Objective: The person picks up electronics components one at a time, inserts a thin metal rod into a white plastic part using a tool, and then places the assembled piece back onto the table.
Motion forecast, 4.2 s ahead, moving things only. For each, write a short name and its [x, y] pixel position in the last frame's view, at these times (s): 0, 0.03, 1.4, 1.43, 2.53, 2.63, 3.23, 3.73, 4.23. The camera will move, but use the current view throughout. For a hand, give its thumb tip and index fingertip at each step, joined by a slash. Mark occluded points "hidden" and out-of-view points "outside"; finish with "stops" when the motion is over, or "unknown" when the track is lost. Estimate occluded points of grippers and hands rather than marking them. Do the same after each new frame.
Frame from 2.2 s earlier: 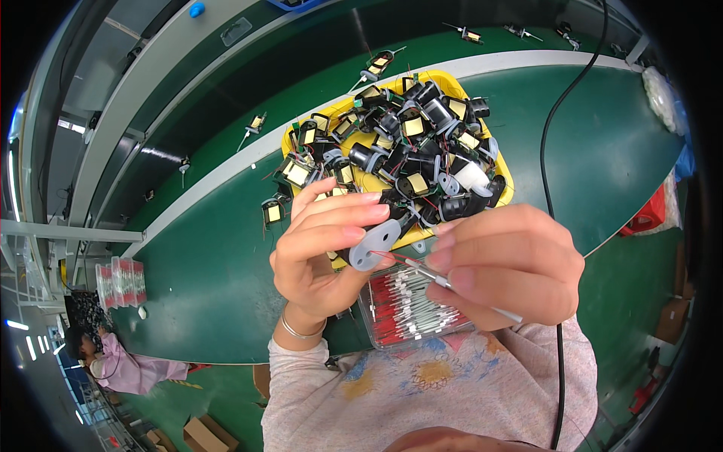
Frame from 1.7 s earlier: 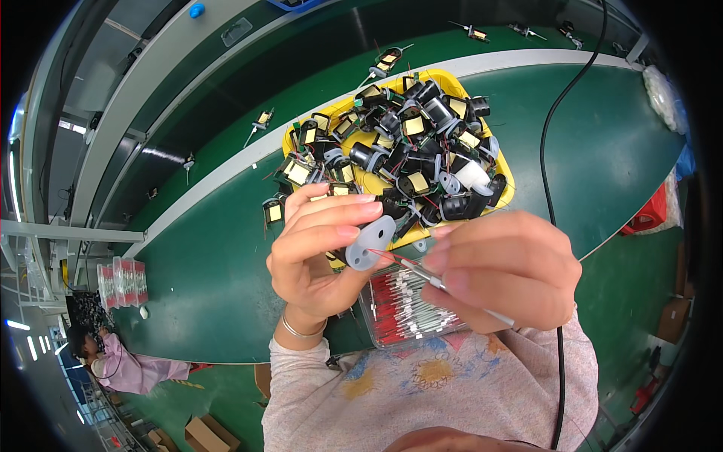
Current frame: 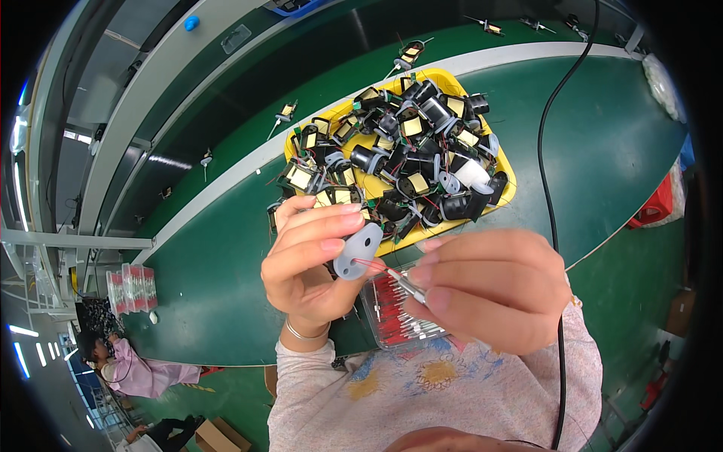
black battery module with white oval cap: [356, 252] [355, 254] [328, 310] [326, 312] [319, 323] [321, 314] [335, 307] [331, 182] [342, 85]
thin metal rod with red wires: [418, 294] [416, 298] [375, 415] [371, 419] [345, 353] [346, 343] [365, 221] [371, 172] [314, 75]
left hand: [392, 262]/[328, 240] [392, 263]/[328, 242] [380, 307]/[297, 294] [379, 309]/[294, 297] [364, 336]/[313, 303] [354, 327]/[310, 299] [369, 305]/[332, 295] [334, 176]/[324, 163] [357, 137]/[352, 122]
right hand: [419, 303]/[440, 290] [419, 307]/[438, 293] [405, 370]/[424, 365] [404, 378]/[419, 368] [393, 317]/[381, 319] [398, 309]/[381, 317] [395, 288]/[371, 296] [386, 185]/[380, 137] [422, 305]/[416, 294]

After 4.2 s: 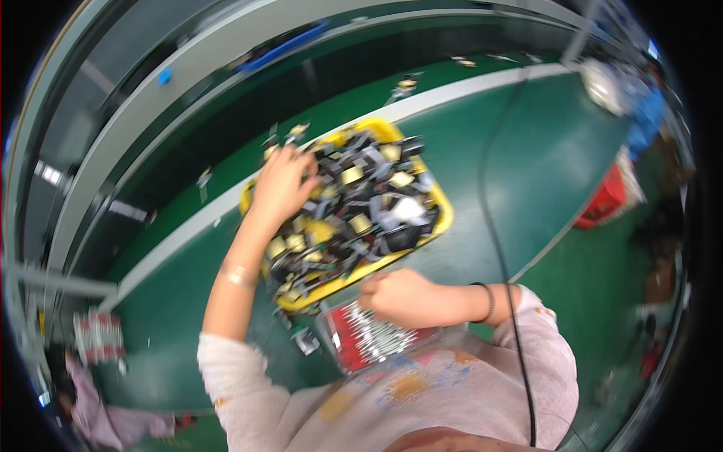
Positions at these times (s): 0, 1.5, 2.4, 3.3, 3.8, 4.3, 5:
black battery module with white oval cap: hidden [292, 238] [321, 261] [282, 251] [288, 249] [294, 248] [298, 244]
thin metal rod with red wires: hidden [337, 268] [340, 201] [374, 169] [358, 242] [366, 240] [358, 260]
left hand: [307, 182]/[302, 170] [311, 253]/[291, 215] [304, 275]/[300, 244] [280, 266]/[263, 231] [319, 264]/[279, 242] [326, 271]/[285, 246] [327, 267]/[280, 248]
right hand: [382, 316]/[374, 307] [352, 244]/[328, 243] [320, 230]/[312, 221] [337, 206]/[337, 186] [347, 266]/[349, 240] [351, 260]/[358, 233] [360, 279]/[352, 250]

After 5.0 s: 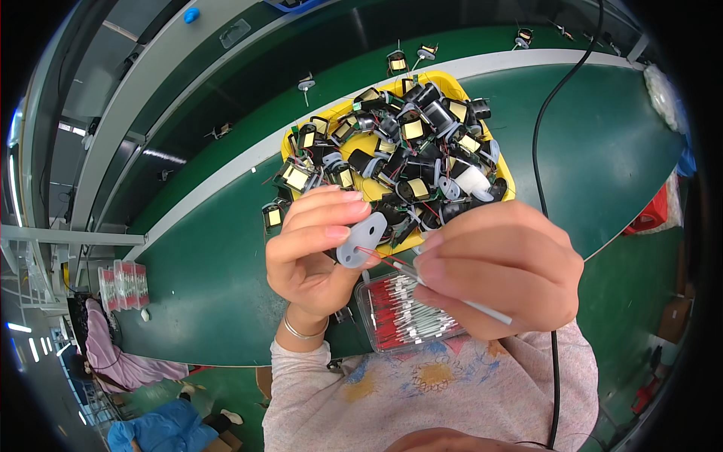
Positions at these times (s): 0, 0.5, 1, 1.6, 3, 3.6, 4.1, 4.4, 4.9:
black battery module with white oval cap: [360, 241] [348, 260] [384, 258] [323, 272] [276, 100] [332, 86] stops
black battery module with white oval cap: hidden hidden hidden hidden hidden hidden hidden [352, 117] [325, 153]
thin metal rod with red wires: [443, 289] [431, 309] [447, 279] [367, 250] [306, 87] [343, 68] stops
left hand: [389, 253]/[332, 227] [388, 261]/[328, 233] [393, 260]/[344, 233] [374, 252]/[351, 233] [277, 102]/[273, 95] [356, 156]/[358, 137] [356, 126]/[352, 118] [364, 137]/[357, 126] [320, 161]/[309, 162]
right hand: [427, 279]/[433, 261] [415, 281]/[429, 274] [412, 267]/[416, 248] [421, 230]/[400, 220] [402, 259]/[397, 234] [399, 287]/[399, 281] [396, 290]/[395, 281] [392, 293]/[392, 287] [410, 312]/[407, 304]

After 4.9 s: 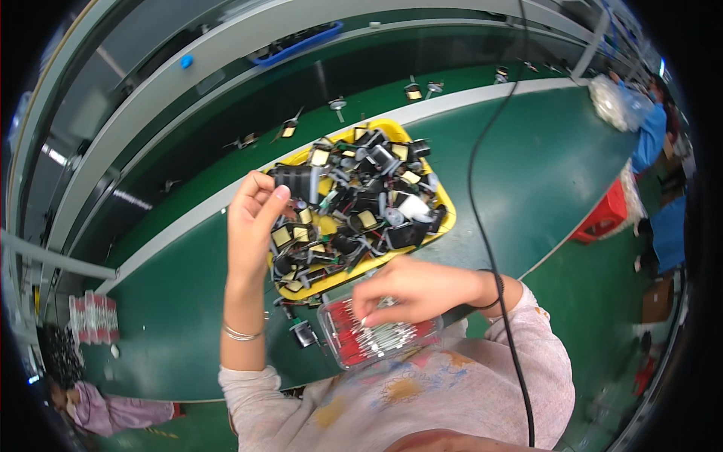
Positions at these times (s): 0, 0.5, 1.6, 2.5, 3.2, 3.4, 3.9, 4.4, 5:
black battery module with white oval cap: [294, 182] [319, 227] [336, 234] [332, 240] [341, 248] [342, 269] [340, 282] [347, 276] [345, 295]
thin metal rod with red wires: hidden [351, 231] [364, 211] [359, 220] [357, 228] hidden hidden hidden hidden
left hand: [290, 188]/[280, 189] [313, 238]/[317, 200] [320, 248]/[294, 233] [315, 260]/[308, 254] [323, 264]/[331, 258] [336, 279]/[333, 270] [331, 283]/[327, 278] [344, 304]/[325, 267] [343, 315]/[320, 286]
right hand: [373, 321]/[369, 315] [359, 216]/[341, 218] [352, 221]/[344, 216] [339, 237]/[340, 235] [342, 247]/[351, 250] [338, 264]/[346, 263] [338, 275]/[334, 274] [337, 273]/[329, 280] [342, 291]/[328, 295]

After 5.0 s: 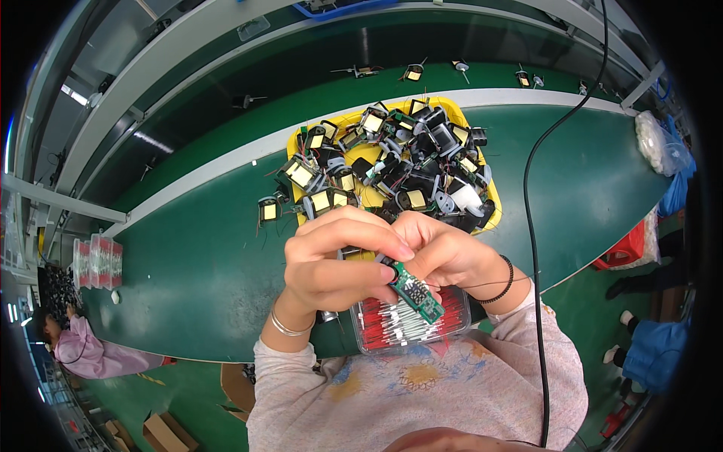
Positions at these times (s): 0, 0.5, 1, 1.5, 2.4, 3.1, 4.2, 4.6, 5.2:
black battery module with white oval cap: [404, 282] [408, 292] [399, 214] [390, 211] [391, 253] [394, 245] [380, 237] [385, 211] [389, 239]
thin metal rod with red wires: hidden hidden hidden hidden [442, 202] [436, 211] [511, 178] [431, 188] [487, 254]
left hand: [402, 306]/[383, 269] [404, 303]/[388, 280] [405, 260]/[376, 190] [409, 229]/[372, 197] [397, 287]/[406, 247] [405, 273]/[405, 235] [405, 260]/[393, 224] [388, 229]/[375, 193] [405, 261]/[374, 210]
right hand: [399, 277]/[381, 279] [403, 285]/[386, 283] [420, 207]/[418, 199] [425, 200]/[422, 180] [431, 208]/[445, 148] [420, 216]/[418, 203] [487, 194]/[486, 169] [440, 193]/[419, 193] [442, 248]/[475, 237]

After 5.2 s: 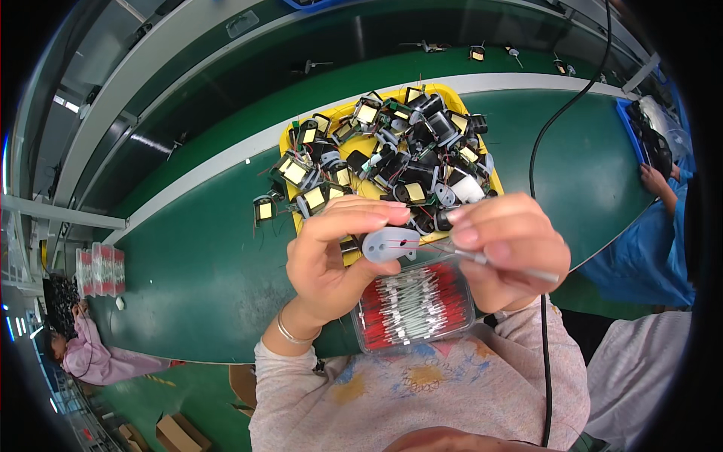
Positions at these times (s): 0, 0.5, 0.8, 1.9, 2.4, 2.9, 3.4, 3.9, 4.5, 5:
black battery module with white oval cap: [386, 244] [376, 244] [376, 243] [375, 244] [373, 244] [378, 246] [371, 232] [366, 249] [287, 93] [269, 102]
thin metal rod with red wires: [495, 262] [457, 303] [444, 301] [433, 287] [425, 286] [398, 254] [398, 229] [347, 130] [320, 83] [283, 84]
left hand: [405, 267]/[369, 214] [400, 268]/[356, 222] [400, 267]/[360, 224] [401, 267]/[362, 228] [400, 268]/[358, 229] [403, 271]/[369, 226] [398, 254]/[362, 229] [398, 262]/[361, 247] [312, 98]/[303, 89] [379, 114]/[363, 95]
right hand: [445, 254]/[481, 244] [445, 293]/[459, 291] [445, 296]/[456, 301] [444, 294]/[444, 287] [439, 287]/[439, 287] [422, 267]/[423, 258] [429, 235]/[420, 225] [424, 242]/[407, 239] [423, 234]/[422, 207] [416, 306]/[408, 301]

